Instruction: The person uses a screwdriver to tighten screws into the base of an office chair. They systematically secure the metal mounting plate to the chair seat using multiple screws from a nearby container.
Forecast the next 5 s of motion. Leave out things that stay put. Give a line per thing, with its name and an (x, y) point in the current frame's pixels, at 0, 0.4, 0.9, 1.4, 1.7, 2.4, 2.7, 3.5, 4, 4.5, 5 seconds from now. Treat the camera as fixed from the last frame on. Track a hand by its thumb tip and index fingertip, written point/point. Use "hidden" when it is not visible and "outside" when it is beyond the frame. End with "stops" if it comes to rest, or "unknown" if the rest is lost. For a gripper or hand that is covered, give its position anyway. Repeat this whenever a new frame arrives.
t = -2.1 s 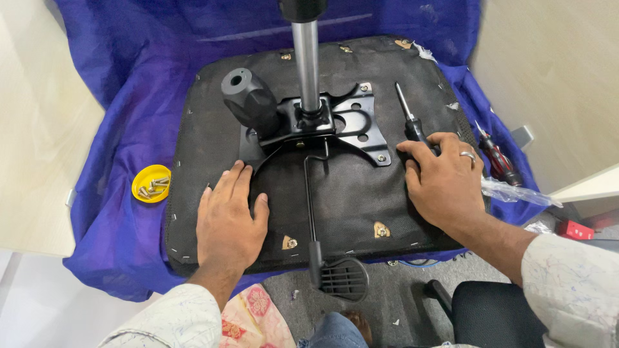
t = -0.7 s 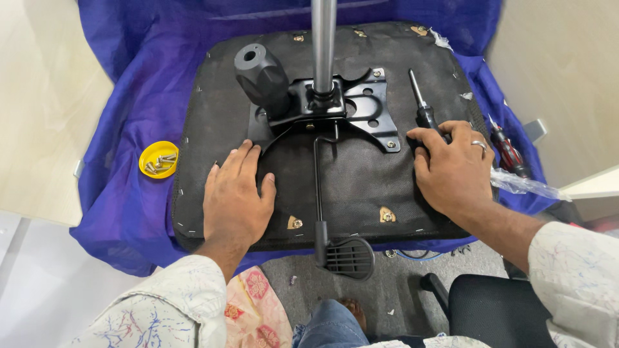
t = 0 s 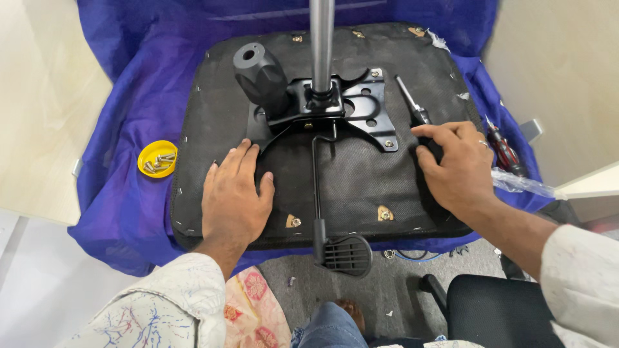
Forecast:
black-handled screwdriver: (423, 120) (472, 114) (508, 139) (402, 173) (336, 176) (306, 177) (291, 177) (259, 185) (264, 177) (270, 172) (272, 174)
left hand: (268, 176)/(253, 146) (263, 156)/(253, 142) (338, 214)/(313, 181) (288, 234)/(290, 216) (292, 239)/(294, 230) (323, 254)/(322, 247) (290, 246)/(288, 236) (288, 230)/(284, 217) stops
right hand: (417, 149)/(416, 128) (484, 120)/(502, 88) (536, 113)/(559, 82) (403, 173)/(426, 126) (328, 186)/(351, 128) (294, 186)/(306, 138) (275, 190)/(284, 140) (270, 201)/(230, 178) (234, 160)/(227, 119) (275, 147)/(241, 129) (282, 134)/(241, 129)

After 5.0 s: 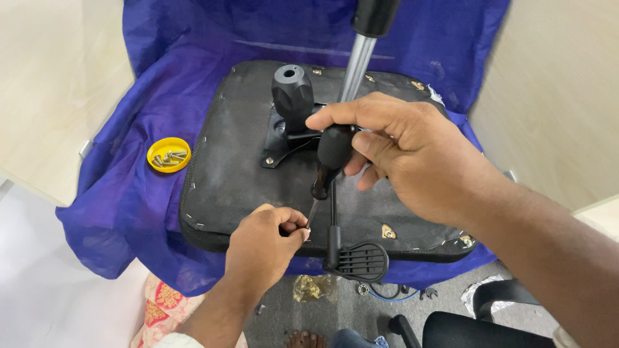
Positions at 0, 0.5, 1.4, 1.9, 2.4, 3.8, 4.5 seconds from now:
right hand: (354, 136)/(316, 128) (322, 154)/(317, 142) (338, 154)/(312, 148) (332, 176)/(333, 147) (351, 169)/(337, 154) (334, 168)/(314, 142) (326, 176)/(329, 152)

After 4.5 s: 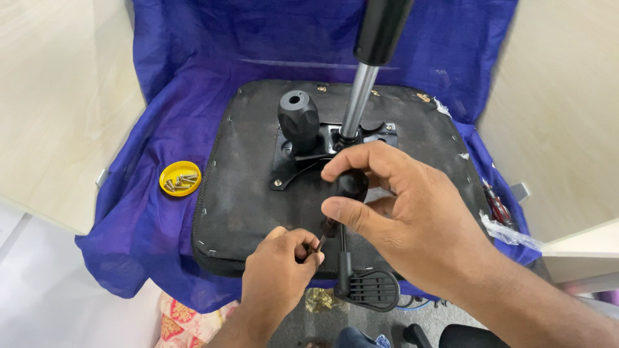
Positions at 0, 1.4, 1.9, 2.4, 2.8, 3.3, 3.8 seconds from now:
black-handled screwdriver: (338, 208) (340, 207) (339, 220) (336, 210) (349, 218) (340, 213) (323, 208)
right hand: (328, 207)/(331, 180) (353, 197)/(329, 180) (342, 217)/(326, 200) (356, 201)/(326, 182) (340, 210)/(329, 201) (345, 211)/(314, 189) (304, 214)/(300, 196)

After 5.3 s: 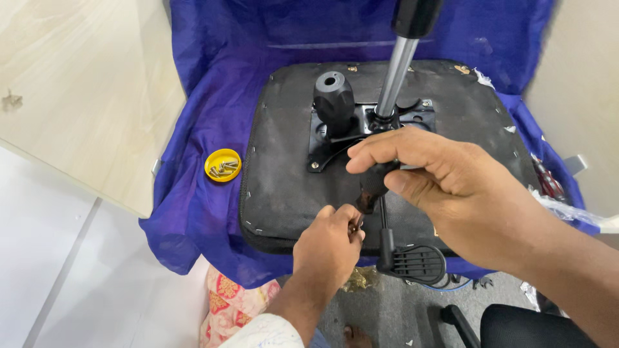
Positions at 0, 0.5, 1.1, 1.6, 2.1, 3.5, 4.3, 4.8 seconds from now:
black-handled screwdriver: (370, 191) (375, 193) (378, 191) (393, 187) (380, 184) (388, 187) (391, 193) (397, 183)
right hand: (389, 179)/(360, 171) (378, 185)/(359, 176) (384, 176)/(350, 172) (401, 169)/(389, 155) (390, 182)/(371, 156) (395, 167)/(375, 154) (384, 177)/(377, 176) (399, 169)/(384, 149)

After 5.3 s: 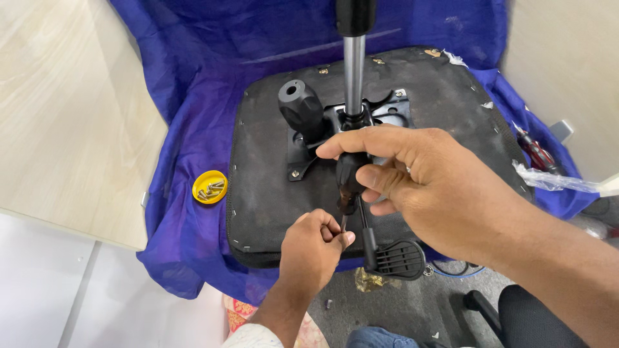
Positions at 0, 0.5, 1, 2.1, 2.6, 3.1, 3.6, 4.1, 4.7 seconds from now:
black-handled screwdriver: (349, 188) (346, 190) (340, 197) (346, 193) (349, 205) (352, 192) (355, 186) (352, 189) (365, 191)
left hand: (352, 237)/(334, 234) (353, 238)/(335, 236) (354, 237)/(336, 238) (351, 236)/(345, 227) (348, 237)/(348, 228) (350, 238)/(348, 232) (346, 240)/(347, 227) (349, 237)/(344, 229) (350, 241)/(350, 227)
right hand: (361, 170)/(326, 158) (358, 169)/(326, 159) (348, 177)/(312, 166) (363, 170)/(327, 163) (342, 183)/(328, 183) (337, 170)/(341, 161) (365, 156)/(348, 152) (353, 172)/(337, 154) (360, 171)/(343, 140)

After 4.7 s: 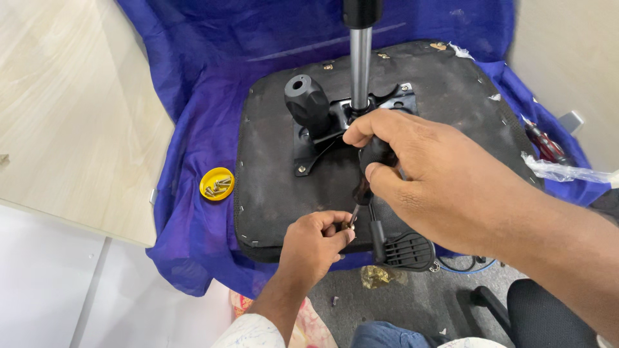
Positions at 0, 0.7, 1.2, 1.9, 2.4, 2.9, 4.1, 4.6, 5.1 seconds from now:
black-handled screwdriver: (368, 182) (377, 181) (375, 181) (356, 179) (333, 188) (342, 186) (350, 192) (333, 191) (342, 188)
small metal screw: (350, 225) (350, 225) (352, 224) (345, 223) (335, 225) (331, 223) stops
left hand: (353, 234)/(353, 221) (353, 234)/(353, 224) (353, 231)/(355, 223) (351, 230)/(348, 224) (349, 230)/(345, 226) (345, 227)/(348, 220) (342, 225)/(348, 215) (343, 227)/(347, 216) (344, 230)/(348, 218)
right hand: (363, 161)/(344, 131) (368, 174)/(365, 136) (372, 197)/(360, 175) (356, 181)/(343, 167) (297, 163)/(307, 128) (328, 169)/(331, 155) (342, 161)/(359, 161) (324, 178)/(339, 179) (344, 189)/(345, 181)

